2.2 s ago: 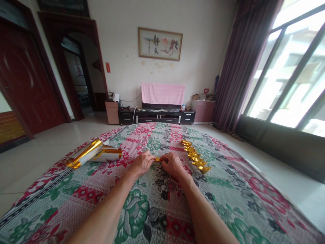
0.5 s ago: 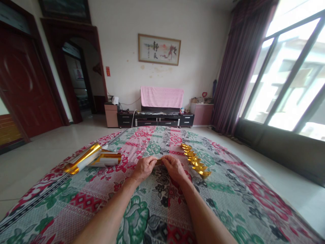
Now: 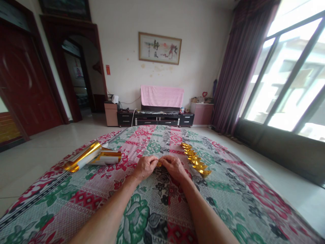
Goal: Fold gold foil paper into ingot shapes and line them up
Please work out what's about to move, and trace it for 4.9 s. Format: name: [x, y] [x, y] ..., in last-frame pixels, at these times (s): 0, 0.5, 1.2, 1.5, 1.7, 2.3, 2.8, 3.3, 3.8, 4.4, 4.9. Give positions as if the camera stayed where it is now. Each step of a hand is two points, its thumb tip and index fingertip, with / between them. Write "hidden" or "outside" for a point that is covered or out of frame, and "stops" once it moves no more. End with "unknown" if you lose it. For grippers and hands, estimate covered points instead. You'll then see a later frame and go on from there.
gold foil paper ingot: [159, 163] [158, 163] [159, 164] [159, 164] [158, 164] [158, 162] [158, 158] [159, 157] [158, 158] [158, 158] [155, 157]
left hand: [157, 161]/[160, 163] [156, 160]/[159, 162] [157, 161]/[160, 162] [155, 162]/[161, 162] [155, 163]/[161, 162] [155, 162]/[159, 160] [155, 157]/[157, 157] [156, 159]/[158, 157] [156, 160]/[158, 157] [156, 162]/[159, 158] [153, 158]/[156, 155]
right hand: [162, 160]/[159, 164] [162, 160]/[158, 162] [163, 160]/[159, 162] [163, 160]/[159, 163] [163, 160]/[159, 163] [163, 158]/[159, 163] [163, 156]/[159, 156] [163, 156]/[159, 156] [161, 158]/[158, 156] [161, 157]/[157, 157] [159, 159]/[155, 156]

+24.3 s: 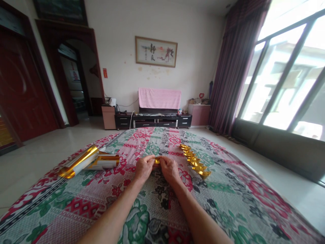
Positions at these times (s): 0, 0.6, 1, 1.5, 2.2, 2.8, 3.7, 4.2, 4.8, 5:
gold foil paper ingot: [157, 161] [157, 161] [157, 161] [157, 161] [156, 159] [155, 157] [158, 157] [157, 159] [205, 180] [207, 178]
left hand: [153, 159]/[155, 156] [153, 158]/[156, 157] [153, 159]/[156, 157] [153, 159]/[156, 157] [151, 157]/[155, 156] [150, 153]/[155, 155] [154, 158]/[153, 157] [155, 160]/[154, 159] [198, 180]/[201, 179] [201, 180]/[204, 180]
right hand: [162, 159]/[157, 157] [162, 159]/[157, 158] [162, 159]/[157, 159] [162, 159]/[157, 159] [161, 163]/[156, 158] [159, 160]/[158, 163] [165, 161]/[163, 153] [172, 171]/[166, 164] [225, 177]/[219, 171] [225, 176]/[219, 171]

